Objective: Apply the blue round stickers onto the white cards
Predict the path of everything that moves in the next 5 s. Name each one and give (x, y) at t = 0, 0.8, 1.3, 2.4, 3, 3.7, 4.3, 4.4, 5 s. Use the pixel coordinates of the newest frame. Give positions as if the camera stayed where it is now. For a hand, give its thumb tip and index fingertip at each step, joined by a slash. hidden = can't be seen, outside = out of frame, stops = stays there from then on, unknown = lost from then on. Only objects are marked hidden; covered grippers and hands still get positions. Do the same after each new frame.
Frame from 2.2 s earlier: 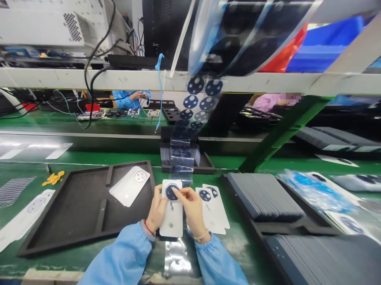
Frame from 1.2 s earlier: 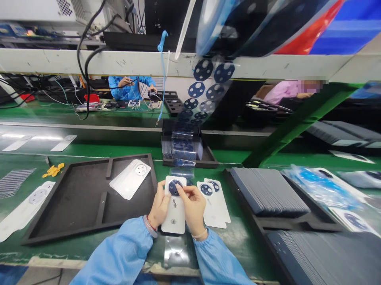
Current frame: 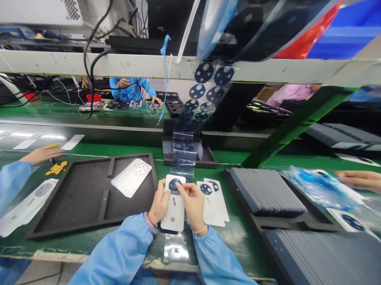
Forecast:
white phone back card: (174, 203) (174, 202) (175, 202) (178, 204) (198, 196) (221, 205) stops
blue round sticker: (175, 186) (174, 185) (176, 187) (176, 186) (198, 179) (214, 192) stops
white phone back card: (133, 178) (133, 178) (133, 178) (133, 178) (133, 178) (132, 175) (145, 178) (147, 180) (165, 195)
blue round sticker: hidden hidden hidden hidden (176, 221) (176, 221) (176, 221) (175, 226) (170, 181)
left hand: (170, 188)/(170, 182) (170, 188)/(168, 182) (175, 192)/(170, 183) (177, 189)/(170, 183) (166, 183)/(162, 172) (142, 176)/(134, 168) (153, 173)/(140, 166) (155, 174)/(143, 169) (164, 183)/(162, 177)
right hand: (178, 184)/(181, 187) (174, 186)/(180, 186) (174, 187)/(182, 175) (181, 183)/(177, 181) (196, 179)/(200, 174) (174, 220)/(171, 204) (181, 221)/(175, 220) (181, 226)/(176, 226) (172, 177)/(176, 180)

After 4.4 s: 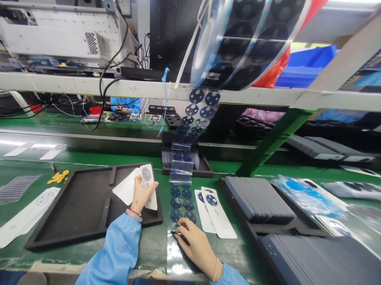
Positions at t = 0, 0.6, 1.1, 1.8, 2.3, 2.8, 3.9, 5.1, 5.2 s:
white phone back card: (149, 187) (166, 202) (170, 205) (170, 206) (170, 207) (169, 207) (220, 210) stops
blue round sticker: (176, 231) (171, 187) (172, 189) (172, 190) (171, 190) (170, 190) (211, 200) stops
white phone back card: hidden (135, 185) (135, 185) (135, 185) (135, 185) (135, 185) (134, 183) (152, 189) (157, 193)
blue round sticker: (191, 233) (191, 233) (191, 233) (191, 233) (191, 233) (191, 233) (191, 233) (201, 250) (201, 228)
left hand: (156, 182)/(145, 177) (165, 190)/(163, 184) (168, 194)/(168, 184) (167, 191)/(168, 187) (170, 192)/(166, 188) (172, 192)/(165, 188) (141, 185)/(133, 177) (158, 183)/(152, 180) (163, 187)/(155, 184)
right hand: (181, 234)/(177, 234) (173, 184)/(176, 187) (174, 187)/(177, 192) (173, 188)/(175, 193) (171, 189)/(184, 176) (175, 186)/(172, 185) (192, 237)/(186, 222) (199, 247)/(206, 245) (196, 223)/(203, 223)

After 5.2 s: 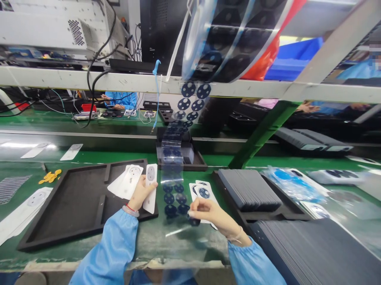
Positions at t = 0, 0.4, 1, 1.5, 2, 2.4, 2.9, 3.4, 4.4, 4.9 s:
white phone back card: (151, 188) (157, 191) (164, 197) (166, 198) (170, 197) (171, 199) stops
blue round sticker: (194, 219) (185, 195) (173, 185) (173, 186) (175, 185) (173, 185) (171, 188) stops
left hand: (157, 182)/(150, 179) (162, 182)/(154, 183) (167, 187)/(157, 174) (168, 188)/(158, 174) (171, 191)/(161, 177) (172, 191)/(163, 178) (173, 194)/(165, 178) stops
right hand: (189, 214)/(196, 214) (185, 194)/(190, 197) (173, 185)/(177, 185) (173, 184)/(175, 184) (175, 184)/(177, 184) (174, 185)/(177, 186) (172, 187)/(175, 189) stops

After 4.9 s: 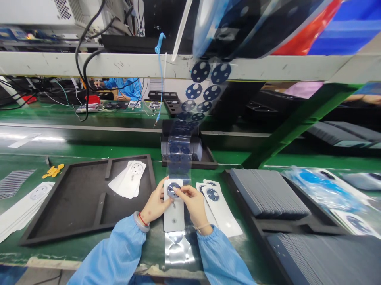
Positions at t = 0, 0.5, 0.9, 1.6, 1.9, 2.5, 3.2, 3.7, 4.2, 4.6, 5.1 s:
white phone back card: (174, 206) (174, 206) (175, 207) (175, 207) (175, 208) (174, 207) (175, 210) (172, 209) (176, 211) (168, 195) (219, 204)
blue round sticker: (174, 190) (174, 190) (173, 190) (173, 190) (173, 190) (174, 191) (175, 195) (171, 190) (175, 194) (164, 183) (216, 189)
left hand: (177, 198)/(169, 177) (177, 198)/(169, 176) (177, 198)/(168, 177) (176, 198)/(167, 177) (177, 199)/(167, 177) (177, 198)/(170, 178) (176, 195)/(173, 185) (169, 188)/(167, 182) (177, 200)/(171, 187) (166, 185)/(162, 181) (144, 176)/(133, 167)
right hand: (174, 189)/(178, 191) (174, 188)/(178, 191) (174, 189)/(178, 191) (174, 189)/(177, 192) (174, 189)/(177, 192) (174, 189)/(179, 192) (176, 189)/(175, 184) (171, 195)/(173, 179) (175, 188)/(177, 186) (164, 203)/(174, 178) (205, 209)/(215, 192)

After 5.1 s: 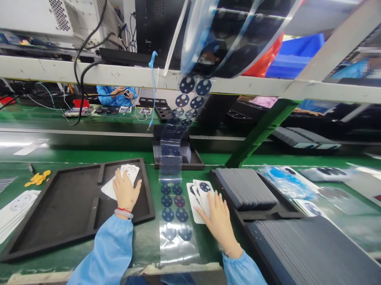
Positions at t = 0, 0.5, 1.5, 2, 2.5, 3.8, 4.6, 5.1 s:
white phone back card: (128, 180) (125, 182) (133, 182) (138, 186) (160, 199) (164, 202) stops
blue round sticker: (169, 232) (169, 232) (169, 232) (172, 249) (166, 188) stops
left hand: (139, 179)/(127, 170) (134, 182)/(124, 172) (138, 176)/(133, 173) (140, 175)/(138, 177) (158, 187)/(156, 184) (164, 193)/(163, 186) stops
right hand: (196, 206)/(205, 191) (168, 236)/(166, 215) (174, 232)/(170, 232) (172, 250)/(174, 244) (167, 185)/(171, 188) (167, 187)/(171, 191) (167, 186)/(171, 191) (166, 188)/(170, 186)

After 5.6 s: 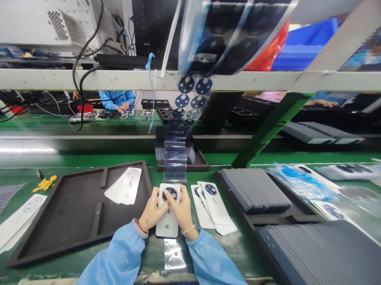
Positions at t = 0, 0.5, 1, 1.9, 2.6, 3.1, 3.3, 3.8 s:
white phone back card: (168, 211) (164, 210) (216, 207) (217, 213) stops
blue round sticker: (170, 195) (165, 192) (207, 191) (208, 197) stops
white phone back card: (130, 186) (130, 186) (129, 185) (143, 182) (148, 191) (156, 201) (159, 203) (162, 203)
blue round sticker: hidden hidden (191, 243) (190, 242) (207, 281) (162, 191) (161, 185) (163, 187)
left hand: (171, 200)/(164, 196) (163, 191)/(160, 193) (143, 182)/(131, 174) (150, 183)/(138, 172) (155, 187)/(142, 179) (155, 188)/(154, 185) (156, 190)/(157, 186) (158, 191)/(159, 188)
right hand: (168, 190)/(173, 186) (168, 194)/(167, 181) (210, 189)/(214, 179) (196, 245)/(186, 236) outside/(204, 271) (164, 188)/(169, 190) (162, 184)/(166, 187) (165, 185)/(169, 189)

